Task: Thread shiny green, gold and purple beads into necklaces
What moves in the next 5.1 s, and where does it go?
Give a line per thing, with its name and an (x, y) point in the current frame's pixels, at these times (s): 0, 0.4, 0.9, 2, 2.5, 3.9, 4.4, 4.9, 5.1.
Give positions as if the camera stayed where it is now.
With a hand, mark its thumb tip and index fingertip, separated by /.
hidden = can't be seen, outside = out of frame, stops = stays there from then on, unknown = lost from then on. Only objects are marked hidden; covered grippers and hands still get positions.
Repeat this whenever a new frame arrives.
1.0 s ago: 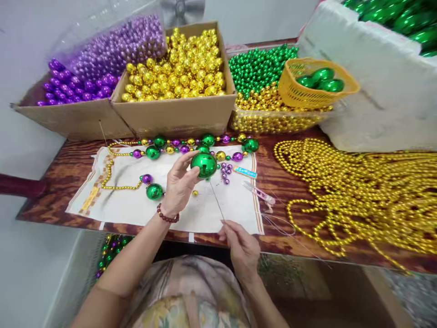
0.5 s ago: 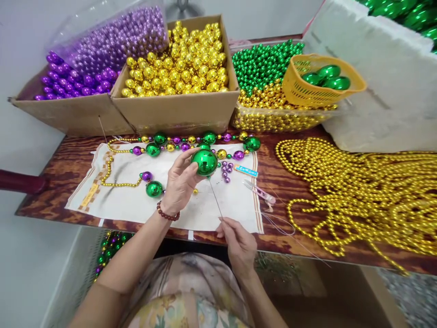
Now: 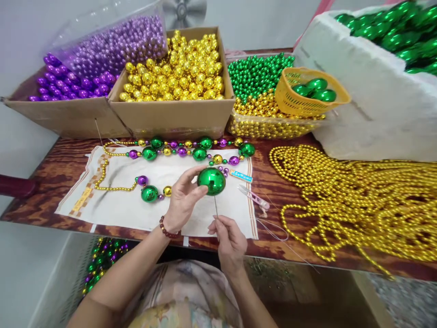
large green bead: (211, 181) (212, 188) (213, 193) (205, 187) (203, 186) (197, 182) (210, 193) (237, 208) (243, 207)
long needle with thread: (216, 208) (214, 213) (212, 215) (205, 207) (206, 206) (206, 205) (211, 207) (240, 191) (245, 191)
left hand: (206, 187)/(204, 168) (208, 199)/(206, 172) (210, 209)/(210, 177) (204, 199)/(198, 168) (207, 201)/(199, 169) (196, 185)/(197, 166) (210, 197)/(210, 178) (221, 196)/(225, 184) (224, 187)/(227, 190)
right hand: (218, 221)/(213, 218) (215, 222)/(208, 221) (213, 222)/(205, 223) (207, 208)/(201, 208) (209, 211)/(203, 213) (209, 216)/(203, 214) (212, 206)/(210, 209) (232, 218)/(231, 223) (240, 220)/(238, 224)

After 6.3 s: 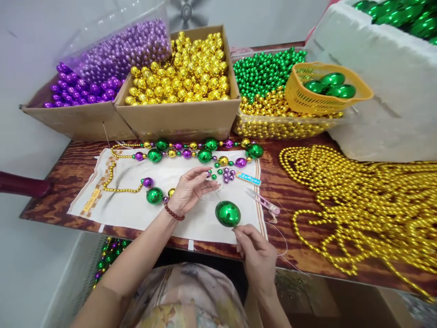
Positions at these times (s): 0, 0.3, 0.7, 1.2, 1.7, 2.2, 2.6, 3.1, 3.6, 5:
large green bead: (228, 214) (226, 212) (231, 209) (229, 209) (228, 209) (225, 212) (226, 211) (224, 211) (226, 210) (213, 201)
long needle with thread: (219, 196) (218, 194) (224, 187) (222, 187) (220, 187) (214, 189) (215, 187) (215, 188) (228, 223) (218, 213)
small light purple bead: (209, 174) (208, 172) (227, 198) (225, 197) (223, 196) (217, 197) (219, 197) (218, 197) (224, 198) (207, 186)
medium gold bead: hidden hidden hidden hidden (204, 146) (203, 168) (206, 170) (208, 171) (223, 182) (202, 174)
left hand: (210, 175)/(209, 170) (209, 172)/(210, 169) (193, 133)/(196, 130) (177, 87)/(173, 80) (201, 139)/(206, 135) (198, 161)/(202, 163) (202, 161)/(206, 161) (206, 165)/(209, 162) (222, 183)/(223, 171) (201, 165)/(201, 166)
right hand: (236, 230)/(235, 237) (234, 226)/(232, 231) (232, 221)/(231, 223) unknown

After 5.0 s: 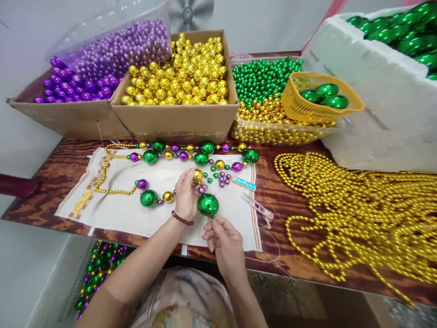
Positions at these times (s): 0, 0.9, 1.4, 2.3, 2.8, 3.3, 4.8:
long needle with thread: (212, 218) (216, 223) (216, 224) (211, 224) (211, 224) (206, 192) hidden
small light purple bead: (202, 190) (211, 197) (210, 198) (204, 198) (207, 198) (208, 199) hidden
medium gold bead: (198, 177) (207, 183) (205, 183) (200, 180) (205, 181) (189, 164) (194, 180)
left hand: (197, 168)/(197, 169) (207, 180)/(206, 172) (210, 183)/(207, 175) (201, 177)/(201, 172) (207, 180)/(206, 172) (201, 163)/(197, 164) (233, 211)/(228, 217)
right hand: (213, 219)/(210, 224) (216, 222)/(213, 229) (217, 223)/(213, 232) (211, 221)/(209, 228) (210, 225)/(207, 232) (215, 224)/(211, 228) unknown

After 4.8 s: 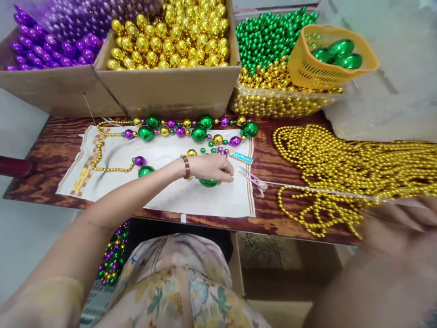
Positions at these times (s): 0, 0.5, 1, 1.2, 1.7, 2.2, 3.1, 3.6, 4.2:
large green bead: (208, 181) (193, 177) (181, 174) stops
long needle with thread: hidden hidden (315, 216) (249, 183) (219, 180) (212, 183) (210, 183) (217, 163) (243, 170)
medium gold bead: (192, 153) (192, 153) (194, 154) (195, 150) (204, 153) (202, 155) (206, 158) (218, 171) (241, 186)
left hand: (230, 180)/(225, 186) (194, 180)/(190, 181) (193, 159)/(194, 151) (199, 154)/(200, 146) (206, 162)/(205, 148) (202, 160)/(202, 147) (205, 163)/(205, 150) (219, 178)/(218, 163) (223, 157)/(223, 158)

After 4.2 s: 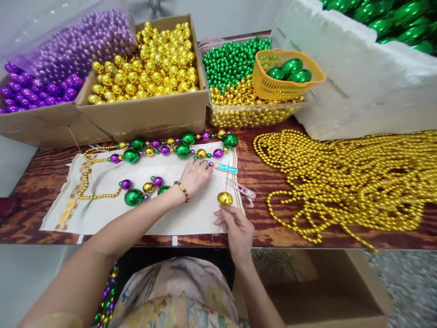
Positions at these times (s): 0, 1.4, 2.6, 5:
long needle with thread: (226, 182) (213, 184) (212, 184) hidden
left hand: (208, 171)/(209, 172) (187, 168)/(188, 167) (195, 172)/(197, 172) (118, 122)/(123, 117)

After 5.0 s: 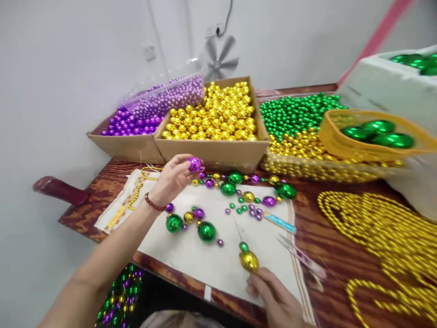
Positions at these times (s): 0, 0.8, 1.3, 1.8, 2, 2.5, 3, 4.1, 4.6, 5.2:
long needle with thread: hidden (240, 234) (237, 233) (255, 280) (251, 277) (261, 284) (281, 241) (273, 242) (269, 225) (247, 219)
medium gold bead: hidden (251, 271) (247, 268) (254, 268) (250, 264) (262, 272) (280, 283) (279, 287) (278, 277) (263, 271)
small green bead: hidden (246, 255) (243, 253) (253, 255) (251, 252) (262, 260) (279, 273) (278, 276) (274, 259) (256, 253)
medium purple bead: (195, 165) (237, 210) (235, 211) (259, 242) (257, 240) (277, 251) (280, 257) (275, 260) (271, 241) (251, 233)
small gold bead: hidden hidden hidden hidden hidden hidden hidden hidden (271, 201) (246, 206)
left hand: (193, 162)/(194, 157) (236, 210)/(236, 198) (232, 207)/(235, 199) (257, 246)/(256, 225) (254, 244)/(254, 224) (275, 256)/(276, 234) (246, 163)/(247, 159) (290, 141)/(291, 144) (275, 197)/(277, 198) (246, 200)/(252, 202)

